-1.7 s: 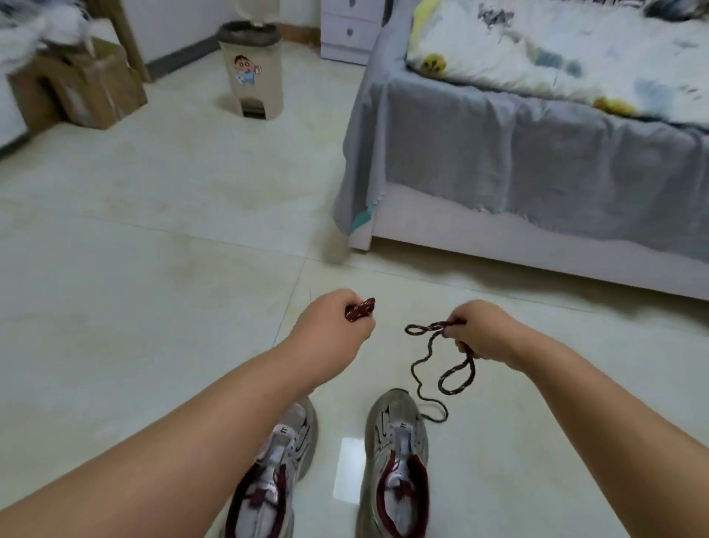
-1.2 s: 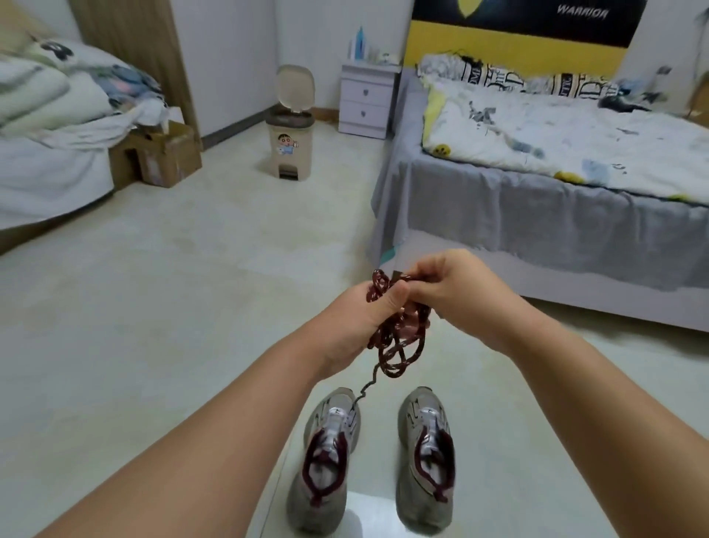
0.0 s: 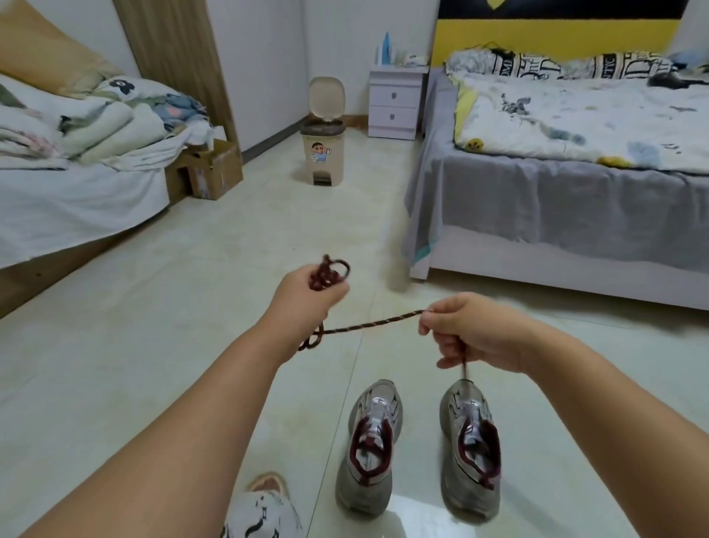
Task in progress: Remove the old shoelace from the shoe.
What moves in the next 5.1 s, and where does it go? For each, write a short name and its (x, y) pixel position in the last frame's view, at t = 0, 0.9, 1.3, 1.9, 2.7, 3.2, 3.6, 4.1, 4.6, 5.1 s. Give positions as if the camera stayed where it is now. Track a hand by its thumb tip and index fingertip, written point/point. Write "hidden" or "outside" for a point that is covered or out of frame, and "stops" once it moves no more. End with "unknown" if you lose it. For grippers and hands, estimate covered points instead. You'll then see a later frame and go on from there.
dark red shoelaces: (326, 297) (366, 290) (374, 328) (326, 333) (315, 418) (106, 136) outside outside outside outside
left hand: (344, 284)/(343, 283) (402, 283)/(384, 283) (396, 295)/(399, 310) (340, 325)/(340, 324) (324, 419)/(323, 414) (112, 144)/(104, 146) outside outside outside outside
right hand: (416, 318)/(419, 335) (424, 332)/(419, 343) (429, 320)/(426, 330) (383, 376)/(394, 377) (366, 415)/(367, 418) (370, 178)/(373, 207) outside outside outside outside

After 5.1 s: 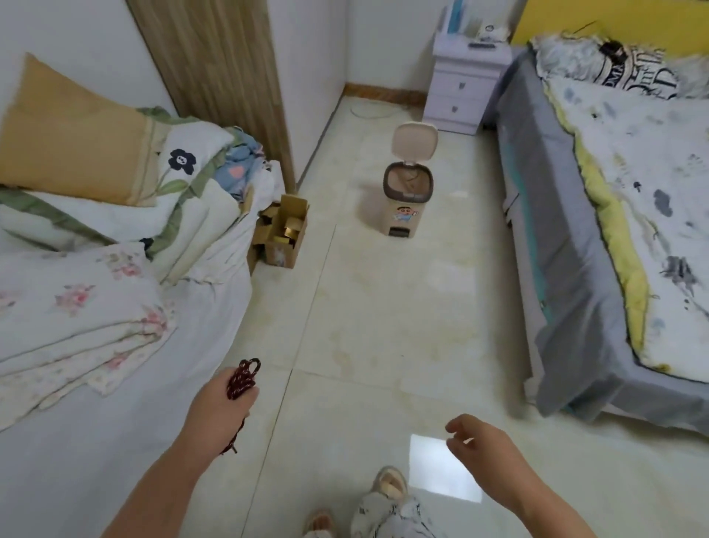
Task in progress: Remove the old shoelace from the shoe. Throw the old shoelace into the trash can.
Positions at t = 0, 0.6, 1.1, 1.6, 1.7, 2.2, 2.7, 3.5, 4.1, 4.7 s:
dark red shoelaces: (241, 379) (317, 238) (322, 135) (377, 114) (385, 106) (418, 121) (442, 121) hidden hidden hidden
left hand: (253, 392)/(254, 389) (322, 250)/(321, 250) (326, 143)/(329, 141) (380, 120)/(380, 118) (390, 111)/(388, 109) (425, 121)/(420, 123) (425, 119)/(428, 118) (531, 133)/(535, 133) (629, 163)/(630, 166) (685, 247)/(689, 253)
right hand: (448, 440)/(442, 434) (449, 263)/(445, 263) (405, 183)/(404, 181) (449, 146)/(447, 150) (455, 138)/(454, 143) (450, 132)/(451, 130) (469, 130)/(468, 133) (578, 176)/(577, 184) (632, 202)/(629, 205) (702, 287)/(697, 288)

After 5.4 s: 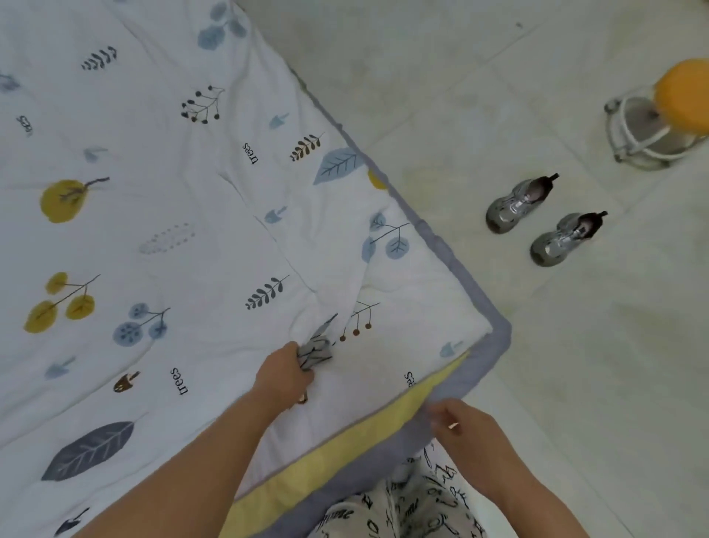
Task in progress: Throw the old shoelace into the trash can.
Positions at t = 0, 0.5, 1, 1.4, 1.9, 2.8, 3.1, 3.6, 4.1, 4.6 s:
gray striped shoelace: (314, 352) (440, 359) outside outside outside outside outside outside outside outside
gray striped shoelace: (314, 352) (440, 359) outside outside outside outside outside outside outside outside
left hand: (304, 367)/(299, 367) (422, 373)/(425, 380) outside outside outside outside outside outside outside outside
right hand: (438, 416)/(429, 423) (609, 448)/(584, 434) outside outside outside outside outside outside outside outside

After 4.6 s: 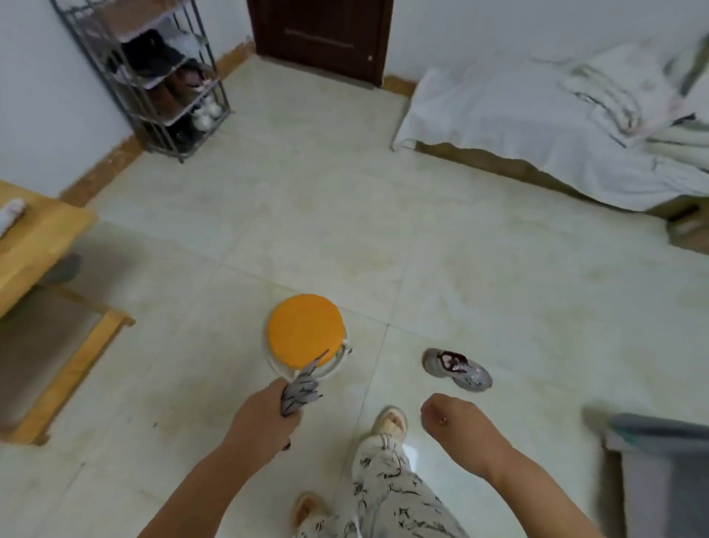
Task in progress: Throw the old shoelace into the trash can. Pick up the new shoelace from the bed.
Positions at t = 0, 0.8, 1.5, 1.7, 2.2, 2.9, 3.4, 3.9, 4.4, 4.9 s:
gray striped shoelace: (301, 390) (489, 255) (538, 217) (524, 249) (466, 350) (479, 367) (454, 359) (461, 370) (477, 375) (447, 369)
gray striped shoelace: (301, 390) (440, 285) (491, 254) (479, 284) (433, 366) (476, 388) (474, 395) (487, 410) (491, 426) (440, 435)
left hand: (296, 406)/(288, 409) (483, 263)/(480, 260) (528, 214)/(529, 209) (514, 246)/(514, 241) (460, 347)/(465, 345) (476, 362)/(478, 362) (437, 367)/(454, 368) (458, 352)/(454, 353) (467, 347)/(462, 347) (455, 366)/(455, 365)
right hand: (422, 414)/(418, 412) (564, 330)/(557, 327) (531, 291)/(528, 298) (511, 310)/(509, 316) (454, 371)/(454, 373) (453, 375)/(459, 381) (453, 359)/(460, 358) (477, 396)/(473, 387) (484, 407)/(480, 394) (463, 370)/(453, 370)

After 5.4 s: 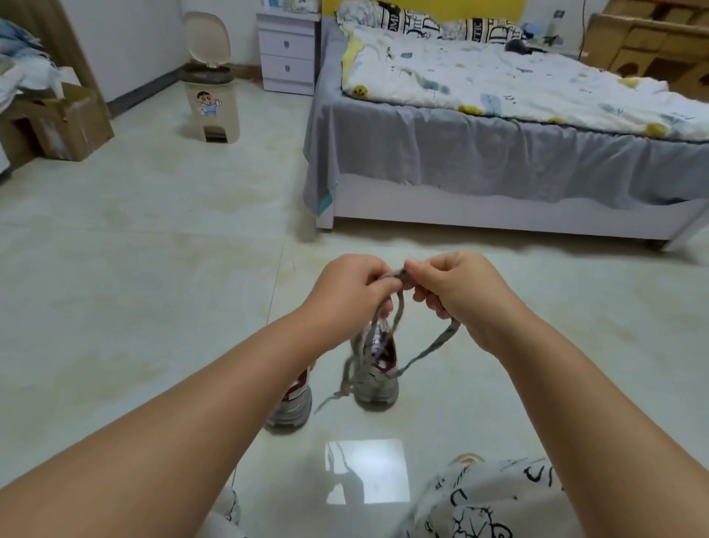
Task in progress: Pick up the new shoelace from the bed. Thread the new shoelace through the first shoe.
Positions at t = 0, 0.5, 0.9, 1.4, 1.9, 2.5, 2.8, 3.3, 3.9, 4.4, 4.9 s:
gray striped shoelace: (385, 300) (390, 299) (390, 284) (359, 286) (379, 255) (314, 219) (298, 263) (262, 252) (270, 299) (289, 309) (309, 301)
gray striped shoelace: (443, 333) (487, 281) (461, 328) (509, 297) (446, 363) stops
left hand: (398, 280)/(396, 295) (398, 280)/(397, 299) (409, 263)/(408, 276) (366, 284)/(351, 290) (383, 254)/(382, 262) (225, 152)/(234, 182) (270, 225)/(275, 235) (272, 232)/(269, 250) (270, 262)/(260, 272) (305, 308)/(300, 311) (299, 293)/(298, 294)
right hand: (402, 257)/(396, 289) (516, 208)/(525, 227) (416, 277)/(428, 291) (504, 239)/(501, 250) (411, 271)/(410, 262) (377, 254)/(374, 276) (349, 250)/(340, 266) (305, 272)/(305, 287) (313, 319)/(322, 330) (298, 312)/(304, 317) (313, 324)/(313, 328)

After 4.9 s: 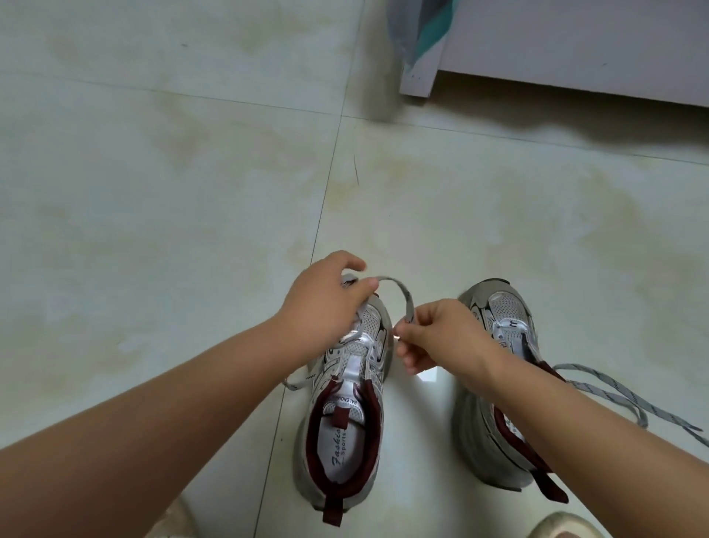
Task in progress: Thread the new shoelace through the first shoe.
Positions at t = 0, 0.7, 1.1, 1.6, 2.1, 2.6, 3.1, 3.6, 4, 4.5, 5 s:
gray striped shoelace: (393, 283) (380, 332) (381, 332) (385, 333) (353, 343) (362, 348) (350, 365) (420, 324) (466, 301) (404, 407) (369, 386)
gray sneaker with maroon lining: (345, 408) (345, 408) (345, 408) (345, 408) (346, 408) (344, 415) (349, 417) (336, 416) (343, 428) (352, 475) (362, 459)
left hand: (376, 270)/(372, 267) (363, 347)/(362, 353) (363, 339)/(355, 338) (350, 336)/(355, 332) (350, 351)/(341, 360) (357, 389)/(343, 381) (356, 378)/(335, 346) (349, 374)/(331, 349) (317, 379)/(320, 374) (371, 374)/(343, 405) (354, 414)/(344, 364)
right hand: (396, 329)/(397, 341) (374, 339)/(381, 351) (375, 348)/(388, 347) (373, 345)/(382, 344) (368, 365)/(378, 334) (363, 345)/(351, 365) (364, 320)/(358, 355) (485, 192)/(472, 234) (590, 136)/(571, 173) (414, 314)/(409, 340) (373, 367)/(399, 403)

